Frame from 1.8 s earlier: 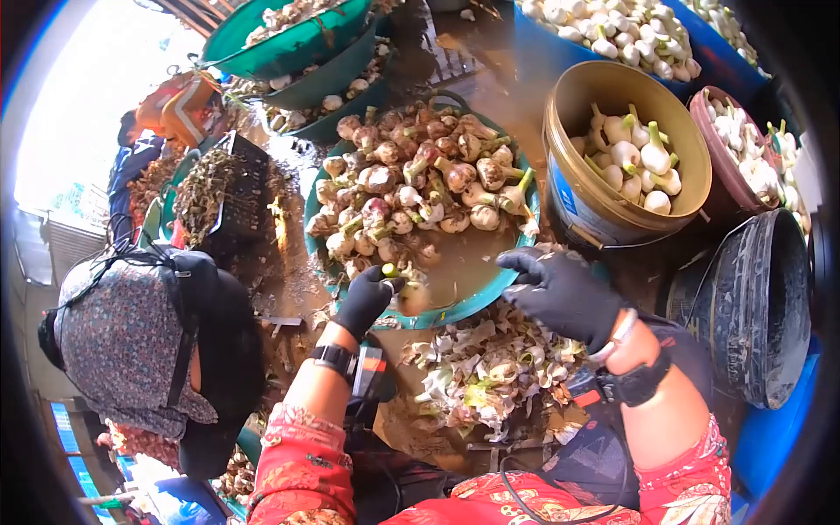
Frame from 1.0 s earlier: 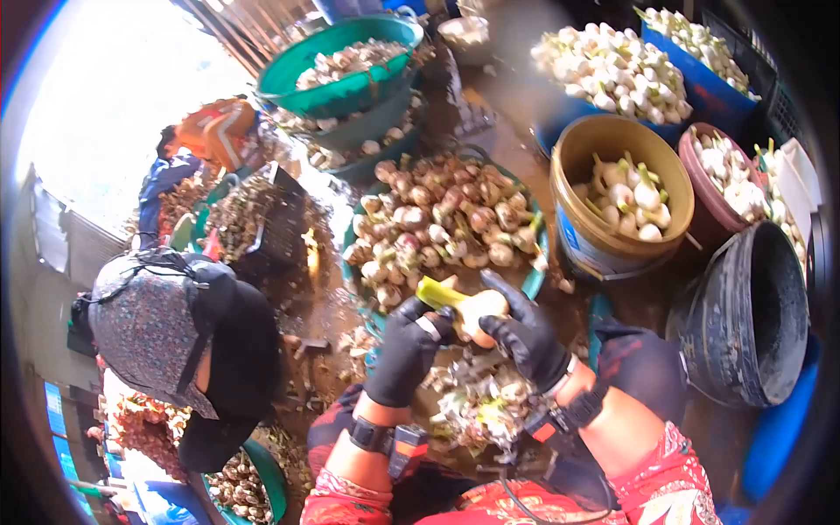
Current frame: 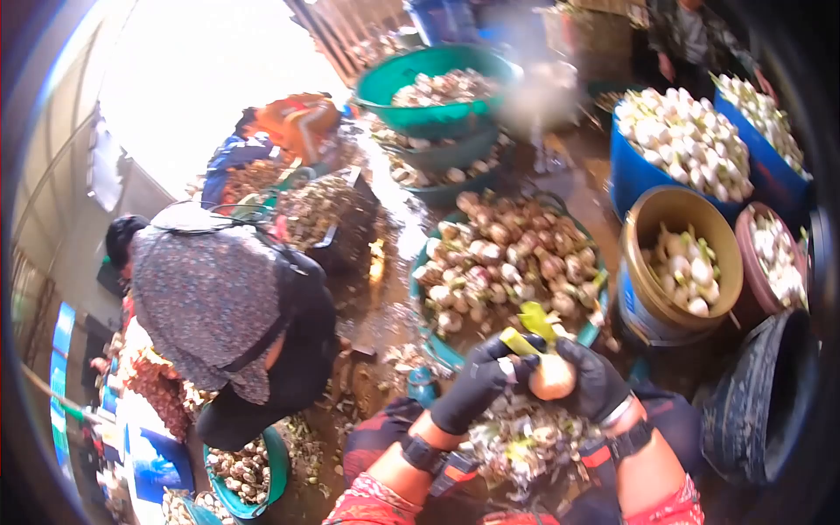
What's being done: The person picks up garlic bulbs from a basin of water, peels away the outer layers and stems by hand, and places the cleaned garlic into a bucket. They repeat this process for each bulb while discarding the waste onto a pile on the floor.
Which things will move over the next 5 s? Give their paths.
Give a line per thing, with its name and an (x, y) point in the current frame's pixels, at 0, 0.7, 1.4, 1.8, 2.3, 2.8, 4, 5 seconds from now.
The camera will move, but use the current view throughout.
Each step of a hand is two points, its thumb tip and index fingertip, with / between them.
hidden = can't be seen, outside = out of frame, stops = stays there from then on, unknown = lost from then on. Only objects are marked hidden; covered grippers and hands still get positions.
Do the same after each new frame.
garlic bulb with green stem: (549, 374) (517, 324) hidden hidden hidden hidden hidden hidden
garlic bulb with thick green stem: hidden hidden hidden (546, 299) (566, 302) (592, 335) (560, 349) (556, 365)
left hand: (530, 362)/(539, 347) (494, 308)/(507, 307) (578, 307)/(583, 291) (526, 311)/(529, 308) (558, 294)/(559, 280) (546, 337)/(555, 315) (538, 348)/(541, 346) (543, 363)/(543, 344)
right hand: (560, 347)/(540, 340) (569, 399)/(560, 378) (592, 371)/(591, 349) (601, 349)/(602, 336) (624, 325)/(625, 316) (591, 352)/(593, 311) (564, 349)/(563, 322) (566, 353)/(556, 346)

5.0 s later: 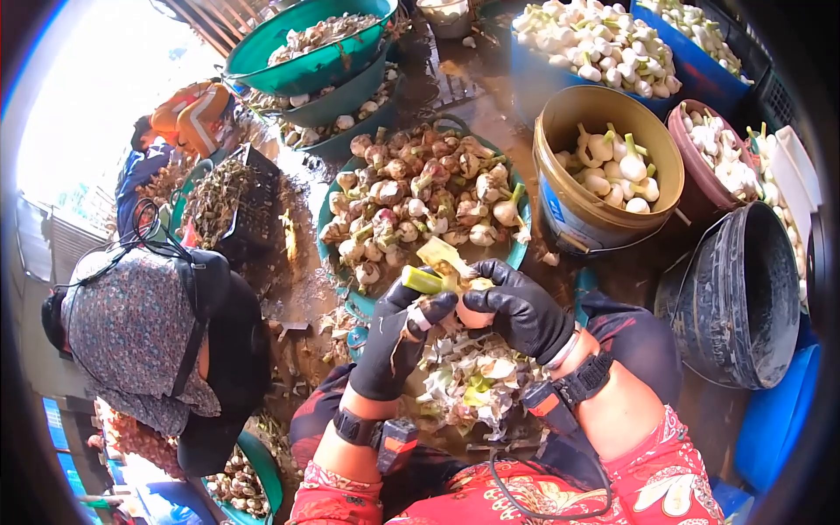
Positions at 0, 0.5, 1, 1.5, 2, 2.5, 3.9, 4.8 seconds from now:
garlic bulb with thick green stem: (470, 302) (418, 278) (647, 126) hidden hidden hidden hidden hidden
garlic bulb with short stem: (483, 235) (483, 235) (483, 235) (482, 219) (508, 252) (487, 279) (479, 308) (421, 266)
left hand: (449, 303)/(447, 279) (403, 296)/(398, 278) (465, 258)/(474, 239) (477, 221)/(489, 204) (477, 245)/(487, 234) (450, 287)/(455, 271) (436, 302)/(440, 268) (395, 286)/(406, 279)
right hand: (478, 284)/(466, 279) (488, 344)/(479, 333) (517, 319)/(515, 299) (534, 292)/(537, 269) (506, 282)/(512, 233) (479, 301)/(481, 249) (492, 296)/(469, 313) (593, 226)/(575, 209)

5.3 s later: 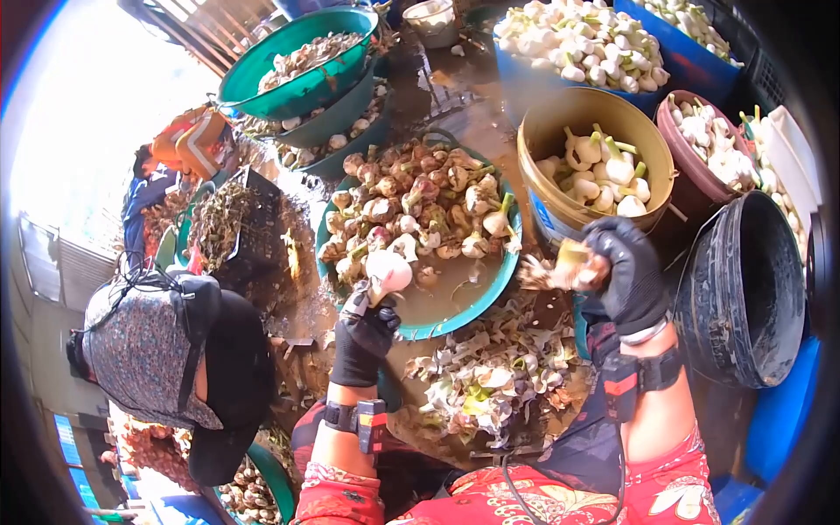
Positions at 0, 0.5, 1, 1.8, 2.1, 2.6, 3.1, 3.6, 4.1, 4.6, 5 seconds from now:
garlic bulb with short stem: (388, 272) (627, 137) hidden hidden hidden hidden hidden hidden hidden hidden hidden
pale garlic bulb with green stem: (496, 222) (496, 222) (507, 220) (458, 305) (453, 304) (455, 321) (392, 295) (447, 291) (429, 280) (418, 280) (462, 296)
left hand: (371, 288)/(381, 284) (471, 235)/(478, 234) (511, 223)/(505, 213) (427, 305)/(437, 294) (422, 306)/(428, 295) (426, 322)/(435, 305) (364, 295)/(372, 295) (418, 304)/(418, 287) (386, 302)/(400, 288) (383, 306)/(396, 296) (428, 315)/(429, 306)
right hand: (590, 248)/(584, 245) (518, 316)/(516, 297) (517, 291)/(517, 272) (444, 334)/(459, 270) (460, 298)/(445, 290) (465, 308)/(443, 305) (552, 241)/(530, 227) (469, 304)/(480, 282) (469, 298)/(475, 285) (514, 285)/(511, 278) (476, 295)/(484, 302)

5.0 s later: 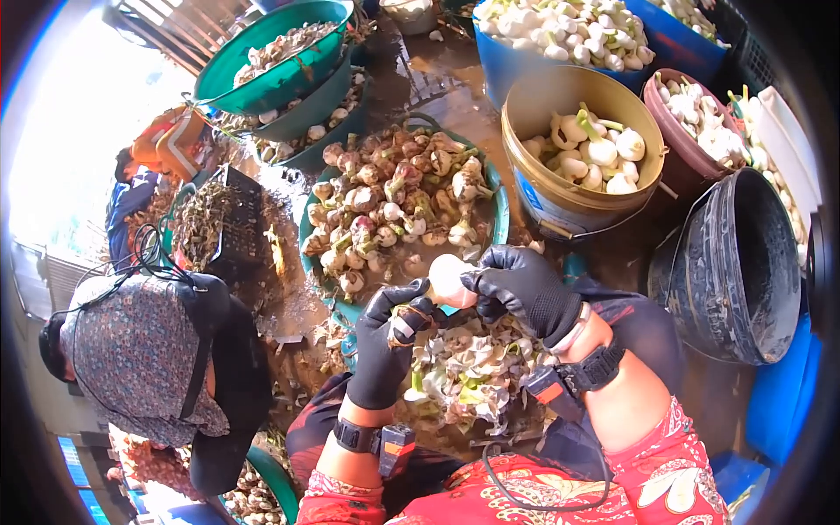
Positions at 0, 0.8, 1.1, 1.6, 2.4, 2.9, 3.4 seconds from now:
pale garlic bulb with green stem: (450, 281) (597, 117) hidden hidden hidden hidden hidden
tan garlic bulb with yellowish stem: hidden hidden (475, 220) (456, 249) (440, 284) (452, 310) (442, 318)
left hand: (416, 303)/(417, 293) (463, 226)/(459, 217) (469, 233)/(464, 218) (438, 260)/(441, 258) (405, 287)/(413, 274) (415, 314)/(418, 304) (397, 297)/(409, 282)
right hand: (466, 279)/(474, 286) (505, 297)/(498, 288) (503, 289)/(495, 270) (472, 290)/(487, 213) (433, 305)/(436, 260) (454, 285)/(431, 302) (451, 281)/(441, 278)

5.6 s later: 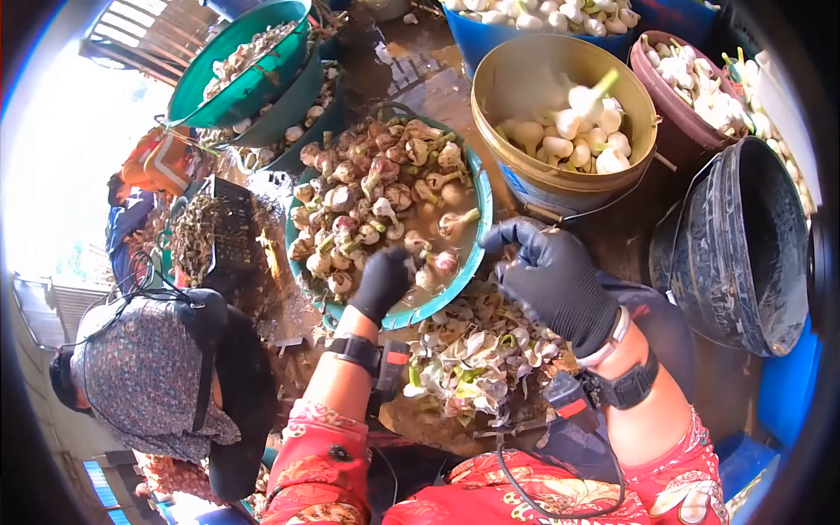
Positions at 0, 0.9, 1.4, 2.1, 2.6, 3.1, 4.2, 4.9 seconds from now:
tan garlic bulb with yellowish stem: (587, 102) (543, 91) stops
garlic bulb with long green stem: hidden (409, 276) (424, 270) (418, 286) (428, 306) (425, 312) (375, 295) (438, 314)
left hand: (417, 266)/(413, 260) (312, 325)/(337, 300) (358, 317)/(360, 290) (355, 299)/(367, 291) (371, 317)/(366, 298) (355, 334)/(364, 304) (318, 299)/(333, 296) (392, 306)/(400, 279)
right hand: (502, 268)/(491, 255) (393, 319)/(387, 260) (393, 304)/(406, 257) (399, 325)/(400, 273) (412, 284)/(391, 315) (418, 290)/(387, 311) (490, 230)/(471, 234) (454, 320)/(451, 303)

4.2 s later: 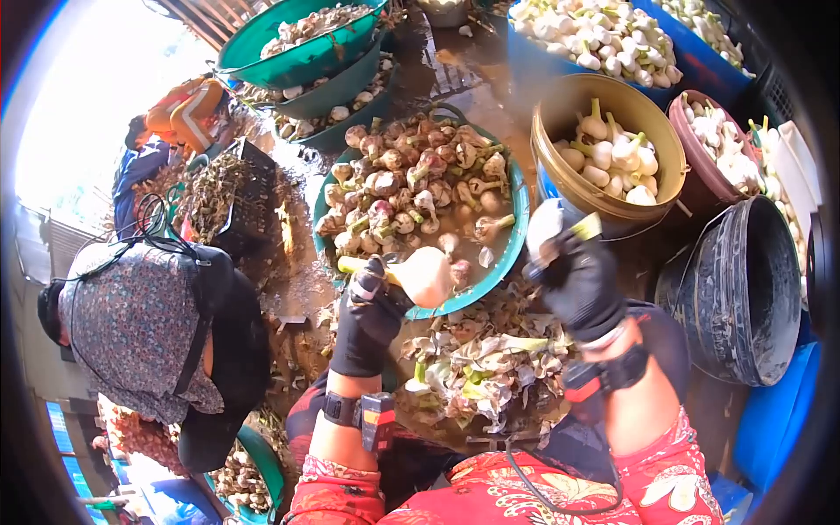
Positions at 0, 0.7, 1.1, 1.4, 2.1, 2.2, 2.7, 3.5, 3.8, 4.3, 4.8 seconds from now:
garlic bulb with long green stem: (423, 277) (484, 304) (435, 263) (530, 132) (611, 125) stops
reddish garlic bulb: (459, 272) (459, 272) (459, 272) (459, 272) (470, 262) (479, 249) (468, 279) (463, 280) (462, 272) (472, 269) (480, 301)
left hand: (374, 267)/(388, 268) (471, 279)/(472, 258) (402, 260)/(415, 258) (455, 180)/(461, 165) (454, 256)/(457, 256) (454, 248)/(461, 243) (433, 279)/(441, 269) (438, 280)/(443, 262) (437, 284)/(444, 271) (442, 300)/(443, 287) (415, 274)/(415, 262)
right hand: (563, 228)/(548, 228) (519, 302)/(518, 287) (567, 274)/(573, 276) (544, 310)/(536, 299) (555, 256)/(554, 244) (530, 275)/(530, 244) (451, 313)/(467, 240) (474, 263)/(455, 246) (473, 273)/(463, 245) (456, 278)/(466, 250) (498, 283)/(452, 295)

